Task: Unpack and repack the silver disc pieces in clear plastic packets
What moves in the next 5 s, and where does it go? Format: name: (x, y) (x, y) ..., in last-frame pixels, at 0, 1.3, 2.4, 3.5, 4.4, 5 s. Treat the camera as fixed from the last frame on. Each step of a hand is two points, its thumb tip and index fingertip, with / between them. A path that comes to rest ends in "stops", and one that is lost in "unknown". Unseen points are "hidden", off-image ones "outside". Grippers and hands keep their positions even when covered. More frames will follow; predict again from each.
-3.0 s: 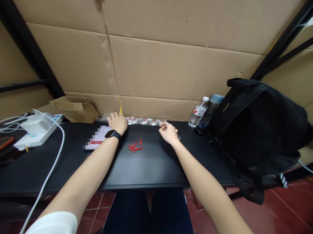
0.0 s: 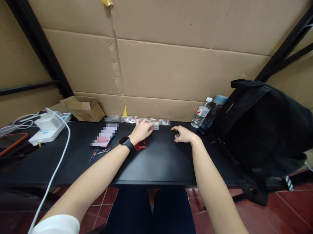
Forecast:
silver disc: (177, 136) (164, 127) (158, 127) (157, 129) (155, 126) hidden
right hand: (176, 141)/(171, 131) (161, 132)/(161, 123) (155, 134)/(156, 123) (155, 136)/(156, 126) (156, 130)/(156, 130) (157, 131)/(156, 133)

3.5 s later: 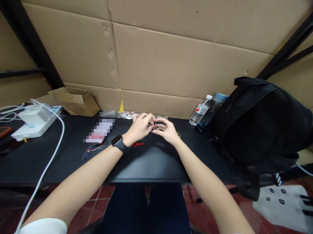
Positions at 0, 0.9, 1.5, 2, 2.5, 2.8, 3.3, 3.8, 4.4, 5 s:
silver disc: (156, 125) (153, 123) hidden hidden (154, 127) (152, 128) (160, 134) (160, 140) stops
silver disc: hidden hidden hidden hidden hidden hidden hidden hidden (176, 134) (173, 125)
small red piece: hidden hidden hidden hidden (155, 128) (155, 130) (161, 132) (161, 138) stops
small red piece: hidden hidden hidden hidden hidden hidden hidden hidden (144, 129) (150, 122)
left hand: (152, 125)/(154, 122) (150, 124)/(152, 123) (153, 126)/(154, 127) (153, 127)/(154, 128) (155, 134)/(160, 123) (157, 135)/(158, 126) (147, 132)/(150, 129) (138, 139)/(135, 138) (142, 132)/(142, 134) (151, 124)/(152, 122)
right hand: (153, 132)/(155, 122) (155, 126)/(155, 126) (156, 128)/(155, 130) (156, 129)/(156, 132) (158, 128)/(158, 130) (158, 129)/(158, 131) (160, 130)/(162, 132) (162, 138)/(163, 139) (176, 138)/(173, 132) (171, 130)/(170, 124)

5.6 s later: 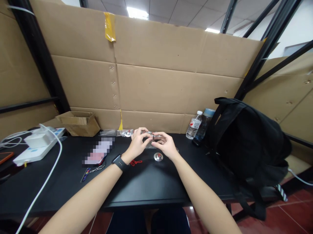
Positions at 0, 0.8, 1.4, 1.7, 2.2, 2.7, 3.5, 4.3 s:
silver disc: (156, 138) (155, 137) (155, 138) (155, 139) (152, 139) (151, 147) (150, 158) (148, 153)
left hand: (151, 138)/(152, 139) (151, 138)/(152, 139) (151, 138)/(152, 139) (151, 139)/(152, 140) (150, 138)/(152, 138) (153, 151)/(153, 149) (150, 154)/(150, 157) (148, 149)/(147, 152)
right hand: (152, 144)/(154, 136) (154, 144)/(156, 135) (154, 146)/(156, 135) (153, 145)/(155, 136) (154, 142)/(154, 144) (154, 146)/(154, 147) (163, 155)/(161, 157) (160, 153)/(160, 155)

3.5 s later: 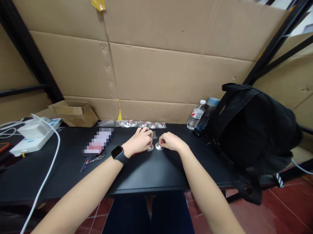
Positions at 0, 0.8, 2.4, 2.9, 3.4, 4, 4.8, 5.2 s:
silver disc: (159, 146) (158, 144) (158, 129) (163, 136) (163, 140) (157, 137) stops
silver disc: (150, 148) (149, 143) (156, 129) (163, 136) (162, 141) (157, 137) stops
left hand: (150, 144)/(151, 147) (148, 139)/(147, 142) (148, 136)/(148, 137) (151, 152)/(158, 148) (151, 154)/(158, 151) (151, 156)/(159, 149) (148, 142)/(155, 136) (151, 137)/(151, 137)
right hand: (163, 145)/(161, 146) (160, 143)/(161, 145) (155, 135)/(154, 124) (164, 142)/(159, 134) (162, 149)/(159, 141) (156, 142)/(156, 135) (162, 136)/(158, 131) (160, 138)/(161, 138)

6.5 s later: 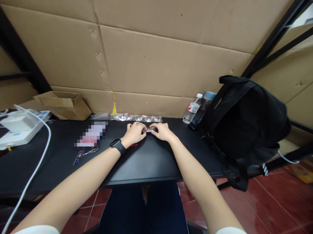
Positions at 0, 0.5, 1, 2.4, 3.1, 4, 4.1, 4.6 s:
silver disc: (150, 131) (142, 121) hidden hidden hidden hidden hidden hidden
silver disc: (148, 131) (139, 121) hidden hidden hidden hidden hidden hidden
silver disc: hidden hidden hidden (155, 124) (148, 123) (146, 123) (145, 124) (146, 131)
clear plastic packet: (149, 131) (141, 122) hidden hidden hidden hidden hidden hidden
small red piece: hidden hidden hidden (143, 126) (145, 124) (145, 124) (146, 124) (148, 132)
left hand: (145, 133)/(147, 131) (137, 121)/(137, 120) (132, 116)/(130, 112) (143, 127)/(142, 127) (146, 124)/(146, 124) (144, 124)/(145, 124) (145, 124)/(145, 125) (147, 134)/(148, 130)
right hand: (152, 132)/(150, 128) (154, 127)/(153, 124) (158, 127)/(156, 124) (154, 130)/(154, 121) (147, 130)/(148, 121) (145, 128)/(148, 126) (147, 126)/(147, 127) (148, 129)/(148, 131)

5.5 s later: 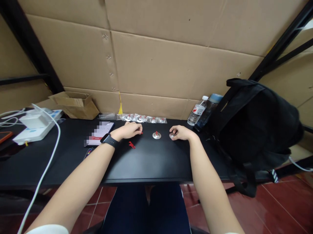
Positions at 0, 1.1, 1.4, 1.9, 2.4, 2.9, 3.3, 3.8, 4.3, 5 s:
silver disc: (173, 135) (156, 122) (155, 123) (155, 123) (154, 123) (151, 123) (150, 132) (147, 139) stops
small red piece: (142, 133) (152, 123) (152, 123) (152, 123) (153, 124) (153, 125) (152, 133) (149, 138) stops
left hand: (142, 132)/(140, 134) (151, 124)/(151, 124) (152, 123)/(152, 124) (151, 124)/(151, 124) (151, 125)/(152, 125) (151, 123)/(152, 124) (153, 136)/(151, 134) (103, 112)/(105, 109) (106, 119)/(106, 119) (106, 122)/(109, 118)
right hand: (173, 140)/(170, 133) (152, 129)/(155, 121) (152, 130)/(155, 121) (152, 130)/(155, 120) (151, 130)/(155, 123) (153, 126)/(153, 128) (152, 130)/(152, 132) (150, 135)/(150, 134) (152, 134)/(150, 130) (152, 135)/(151, 130)

